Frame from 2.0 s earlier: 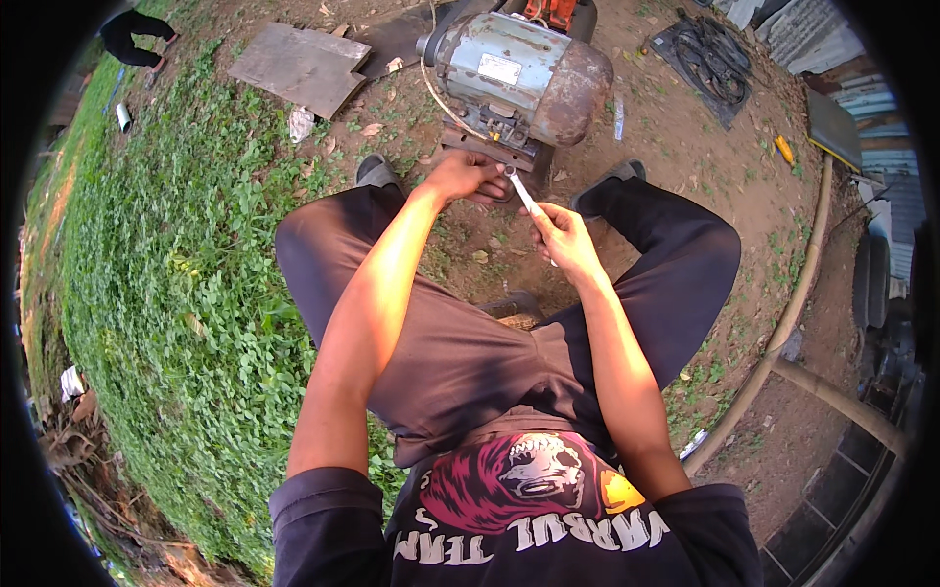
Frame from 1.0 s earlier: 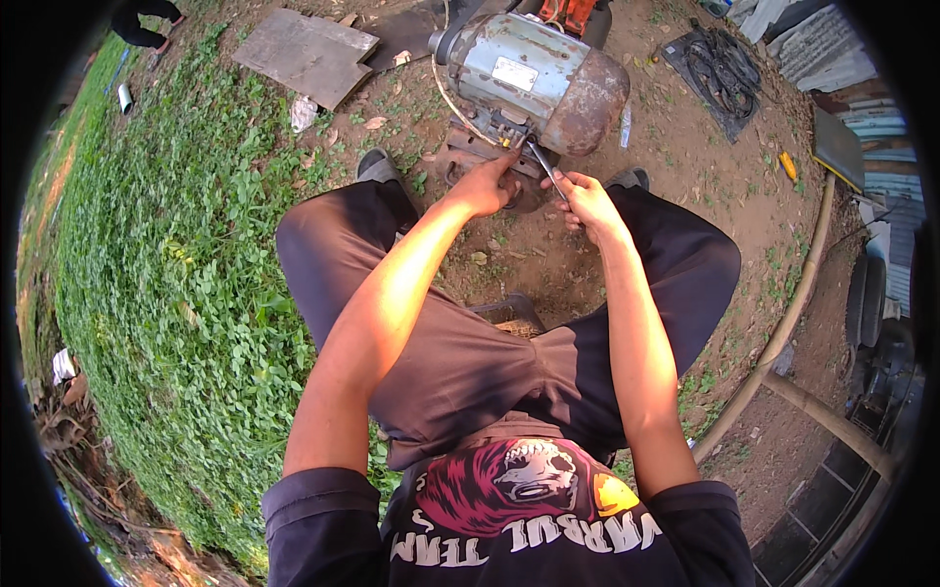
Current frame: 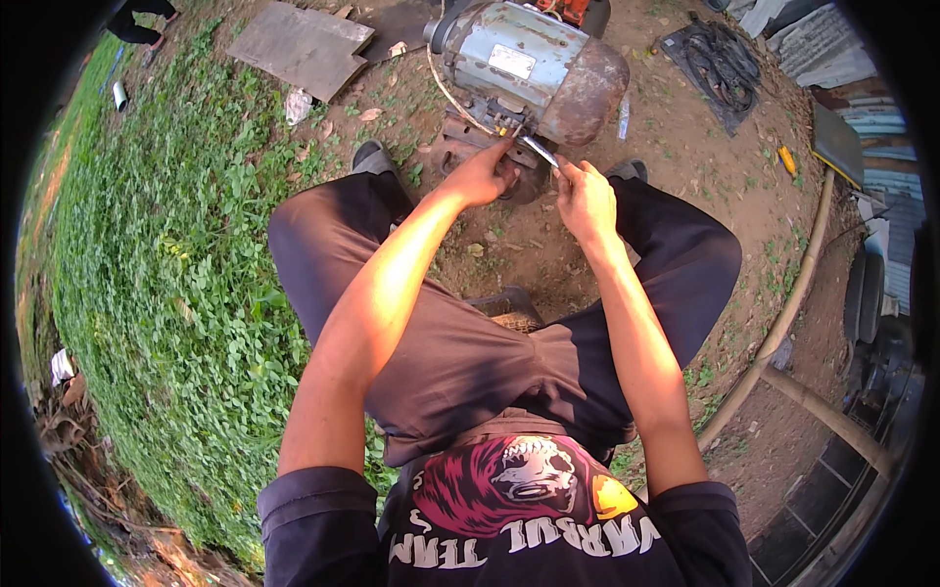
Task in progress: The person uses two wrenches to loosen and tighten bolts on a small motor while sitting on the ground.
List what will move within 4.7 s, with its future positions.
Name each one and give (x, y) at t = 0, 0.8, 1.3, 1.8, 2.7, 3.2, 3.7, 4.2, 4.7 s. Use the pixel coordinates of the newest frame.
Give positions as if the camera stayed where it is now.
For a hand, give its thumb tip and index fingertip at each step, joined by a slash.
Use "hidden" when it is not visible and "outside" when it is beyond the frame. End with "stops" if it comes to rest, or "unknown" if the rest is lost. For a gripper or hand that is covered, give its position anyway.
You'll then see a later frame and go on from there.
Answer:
medium silver combination wrench: (551, 158) (556, 157) (528, 167) (529, 165) (481, 205) outside outside outside outside
left hand: (521, 175)/(512, 137) (514, 176)/(514, 144) (510, 172)/(513, 134) (507, 172)/(513, 139) (468, 215)/(476, 187) outside/(474, 8) outside outside outside
right hand: (564, 178)/(560, 162) (564, 171)/(564, 164) (524, 183)/(531, 184) (524, 183)/(528, 179) (482, 211)/(499, 214) outside unknown

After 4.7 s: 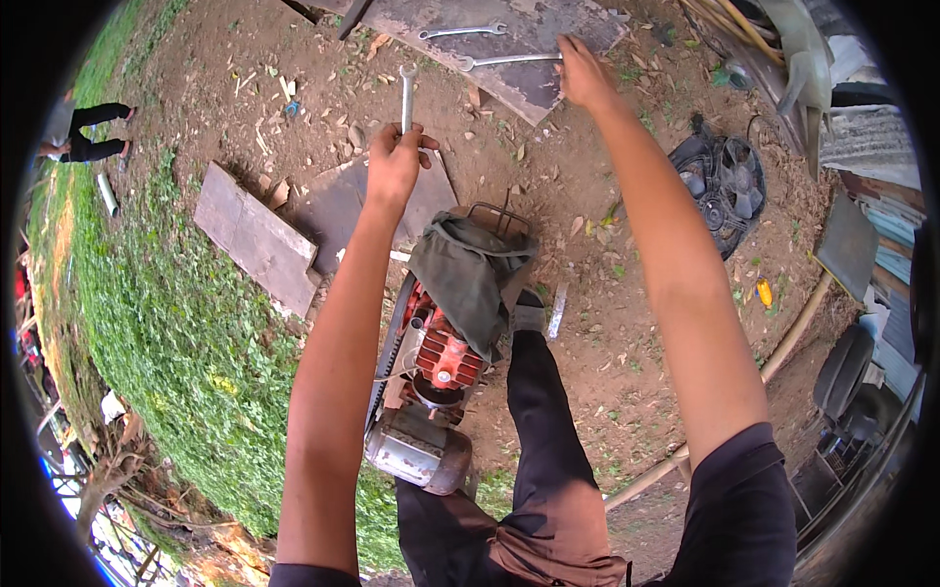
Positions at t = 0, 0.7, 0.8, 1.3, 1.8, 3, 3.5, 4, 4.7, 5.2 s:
medium silver combination wrench: (407, 120) (395, 117) (394, 118) (365, 165) (330, 236) (327, 468) (339, 479) (350, 463) (360, 450) (357, 453)
long silver combination wrench: (514, 59) (506, 52) (504, 60) (455, 36) (398, 101) (328, 501) (344, 520) (367, 489) (367, 474) (368, 477)
short silver combination wrench: (464, 31) (464, 31) (464, 31) (451, 31) (414, 97) (333, 484) (355, 505) (444, 488) (448, 433) (442, 432)
left hand: (417, 127)/(420, 130) (394, 125)/(409, 124) (394, 126)/(408, 122) (370, 163)/(381, 165) (324, 241)/(339, 221) (320, 468)/(333, 455) (355, 492)/(361, 479) (339, 462)/(346, 458) (352, 450)/(359, 442) (349, 452)/(356, 446)
right hand: (556, 62)/(560, 36) (548, 74)/(537, 52) (541, 70)/(533, 50) (491, 36)/(489, 26) (442, 100)/(459, 99) (340, 485)/(347, 481) (367, 503)/(362, 498) (446, 487)/(442, 484) (449, 436)/(452, 436) (442, 439)/(439, 441)

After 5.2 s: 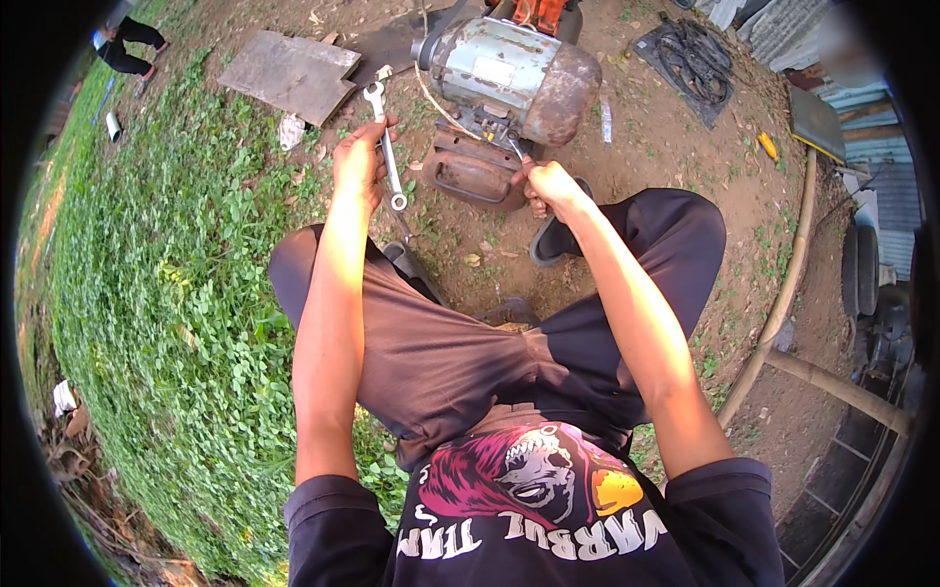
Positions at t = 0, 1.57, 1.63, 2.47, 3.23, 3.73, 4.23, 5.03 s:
medium silver combination wrench: (386, 147) (425, 101) (422, 102) (440, 159) outside outside outside outside
long silver combination wrench: (395, 194) (422, 123) (419, 125) (444, 166) outside outside outside outside
short silver combination wrench: (523, 160) (524, 190) (525, 188) (525, 164) stops
left hand: (381, 120)/(394, 121) (439, 68)/(436, 74) (436, 68)/(438, 76) (442, 115)/(465, 123) outside outside outside outside
right hand: (526, 161)/(517, 183) (540, 160)/(505, 183) (544, 161)/(507, 186) (457, 207)/(453, 218) (457, 27)/(456, 47) outside outside outside

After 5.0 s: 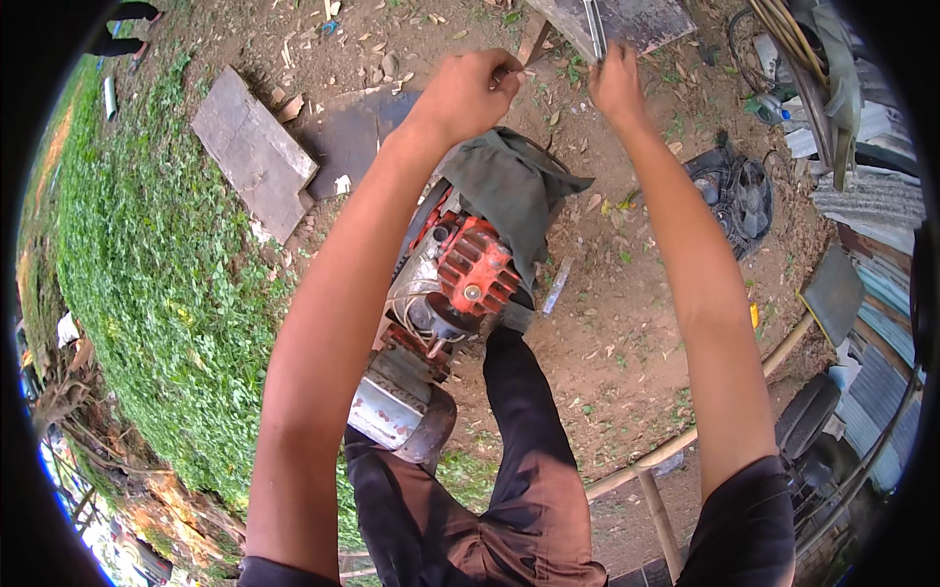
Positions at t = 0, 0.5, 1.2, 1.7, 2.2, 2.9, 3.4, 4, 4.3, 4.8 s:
medium silver combination wrench: (593, 32) (463, 93) hidden hidden hidden hidden hidden hidden hidden hidden
long silver combination wrench: (601, 29) (473, 87) hidden hidden hidden hidden hidden hidden hidden hidden
short silver combination wrench: (394, 443) (394, 443) (408, 427) (411, 404) (407, 400) (405, 397) (409, 403) (415, 407) (420, 410) (407, 399)
left hand: (515, 78)/(512, 70) (352, 308)/(355, 310) (371, 418)/(356, 398) (393, 417)/(369, 400) (397, 418)/(372, 401) (399, 421)/(372, 399) (387, 406)/(377, 395) (386, 405)/(376, 393) (386, 405)/(377, 395) (385, 400)/(375, 381)
right hand: (596, 65)/(613, 41) (500, 352)/(546, 325) (415, 410)/(409, 413) (412, 396)/(410, 407) (411, 394)/(409, 405) (407, 391)/(400, 400) (409, 396)/(407, 410) (410, 402)/(415, 414) (416, 404)/(426, 416) (410, 394)/(401, 404)

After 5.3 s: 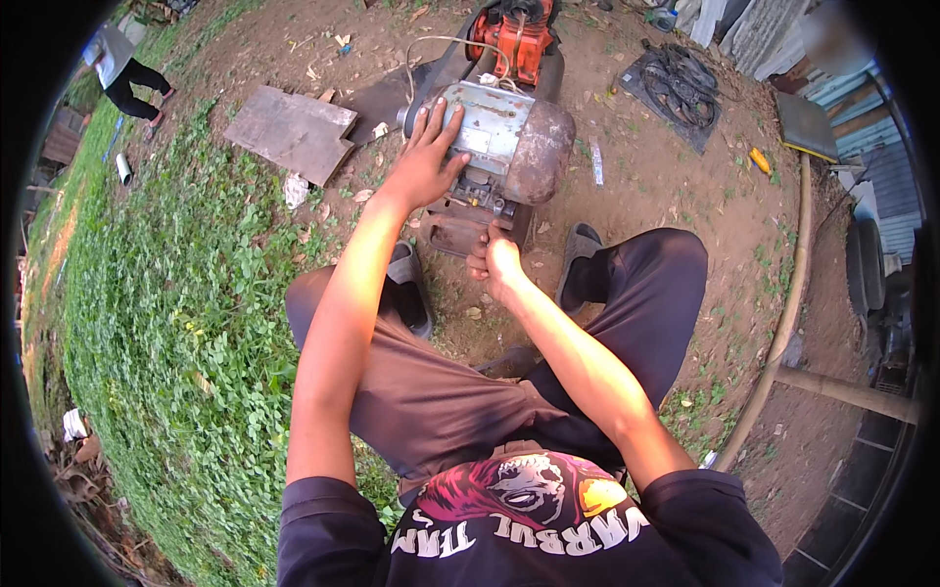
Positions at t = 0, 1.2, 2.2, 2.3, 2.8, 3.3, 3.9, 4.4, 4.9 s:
short silver combination wrench: (489, 238) (490, 230) (490, 233) (489, 233) (490, 234) (504, 228) (488, 235) (524, 218) (499, 234)
right hand: (497, 218)/(484, 238) (496, 212)/(487, 234) (496, 214)/(483, 231) (495, 214)/(481, 230) (494, 213)/(481, 231) (503, 218)/(497, 240) (496, 214)/(476, 225) (517, 216)/(525, 222) (500, 226)/(490, 234)

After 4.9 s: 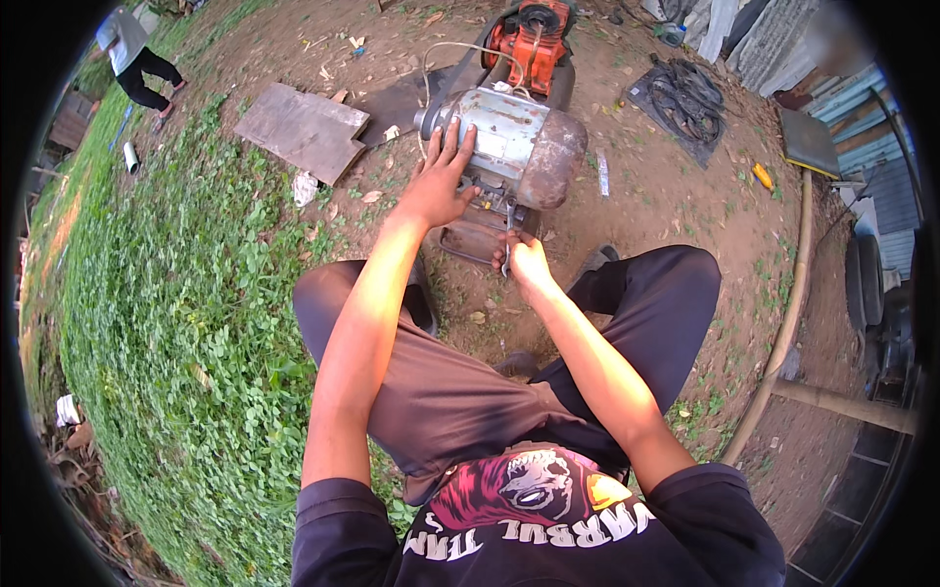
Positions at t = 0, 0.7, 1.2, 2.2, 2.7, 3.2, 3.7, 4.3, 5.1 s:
short silver combination wrench: (508, 239) (533, 223) (508, 239) (531, 218) (508, 237) (500, 240) (502, 238) (509, 231) (490, 237)
right hand: (509, 231)/(499, 239) (529, 222)/(533, 219) (508, 232)/(504, 236) (532, 220)/(535, 221) (508, 232)/(506, 241) (499, 235)/(500, 240) (502, 232)/(500, 238) (510, 233)/(510, 239) (489, 237)/(485, 241)

